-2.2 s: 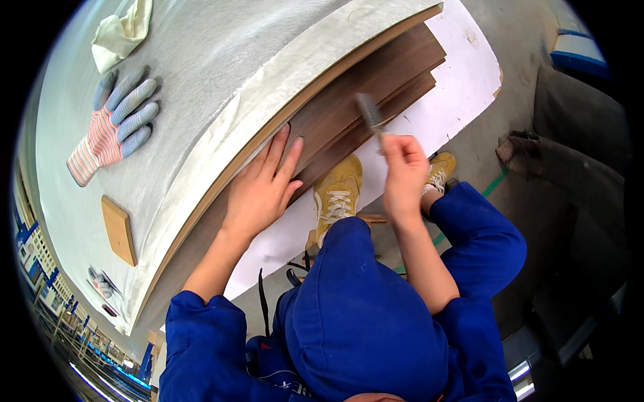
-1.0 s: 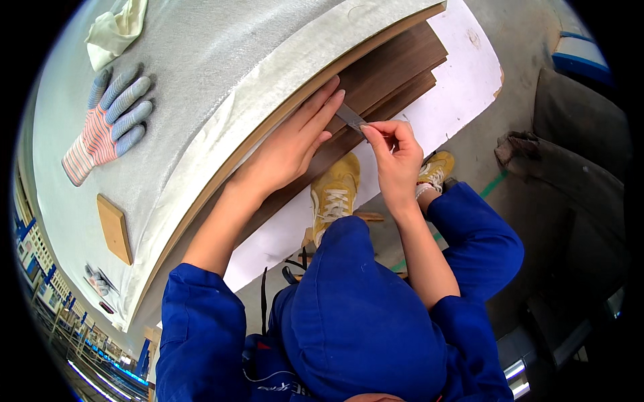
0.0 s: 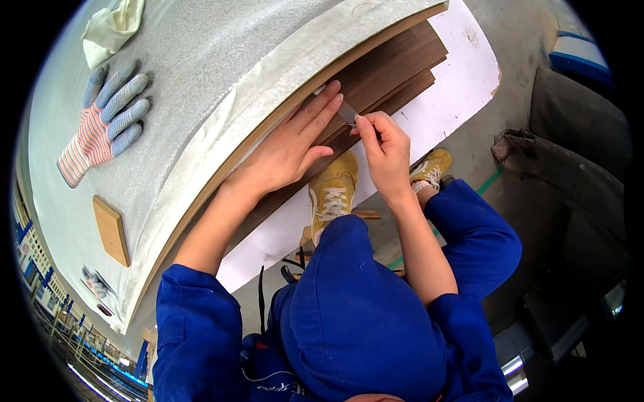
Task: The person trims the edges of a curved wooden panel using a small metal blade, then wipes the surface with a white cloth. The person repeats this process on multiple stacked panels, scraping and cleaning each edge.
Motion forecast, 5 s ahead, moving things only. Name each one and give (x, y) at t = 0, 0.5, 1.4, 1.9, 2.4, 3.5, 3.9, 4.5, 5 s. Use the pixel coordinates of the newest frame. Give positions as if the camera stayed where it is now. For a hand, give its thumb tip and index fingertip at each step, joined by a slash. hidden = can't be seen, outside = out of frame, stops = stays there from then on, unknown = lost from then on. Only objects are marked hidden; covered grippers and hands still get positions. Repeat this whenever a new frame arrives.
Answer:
small metal blade: (342, 109) (339, 111) (329, 118) (322, 125) (317, 131) (301, 147) (295, 152) (284, 164) (278, 172)
left hand: (334, 154)/(342, 98) (331, 155)/(339, 99) (320, 163)/(327, 109) (316, 171)/(321, 118) (309, 175)/(315, 121) (292, 188)/(297, 138) unknown
right hand: (358, 120)/(357, 127) (355, 123)/(356, 131) (347, 133)/(350, 139) (340, 140)/(344, 146) unknown

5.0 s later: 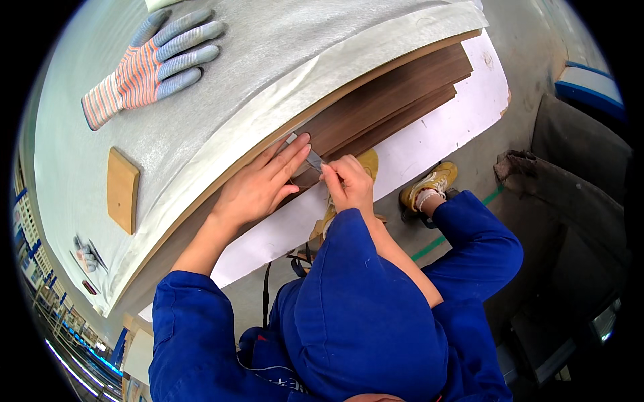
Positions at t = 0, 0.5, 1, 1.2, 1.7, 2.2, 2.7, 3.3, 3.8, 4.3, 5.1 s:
small metal blade: (309, 156) (299, 165) (292, 171) (283, 175) (405, 150) (480, 117) (469, 115) (458, 94) (488, 71) (485, 69) (464, 60)
left hand: (297, 193)/(307, 147) (285, 200)/(296, 156) (279, 206)/(288, 163) (271, 209)/(280, 169) (292, 197)/(300, 158) (332, 151)/(364, 125) (361, 133)/(394, 107) (383, 130)/(414, 104) (425, 97)/(456, 86) (440, 86)/(469, 77) (456, 82)/(471, 53)
right hand: (323, 167)/(327, 173) (312, 178)/(319, 181) (304, 186)/(313, 187) (297, 189)/(305, 191) (410, 180)/(406, 185) (484, 145)/(476, 149) (475, 142)/(465, 146) (468, 120)/(456, 125) (497, 94)/(482, 99) (491, 90)/(476, 95) (473, 73)/(465, 83)

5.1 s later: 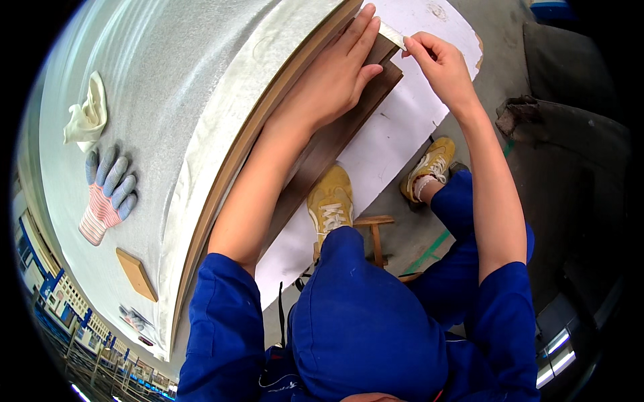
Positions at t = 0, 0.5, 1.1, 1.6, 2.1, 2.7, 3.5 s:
small metal blade: (386, 31) (384, 29) (385, 31) (386, 31) (384, 34) (379, 41) (372, 50)
right hand: (407, 40)/(406, 55) (402, 38)/(401, 49) (401, 41)/(396, 54) (401, 41)/(397, 55) (399, 43)/(396, 58) (394, 49)/(392, 64) (387, 60)/(385, 74)

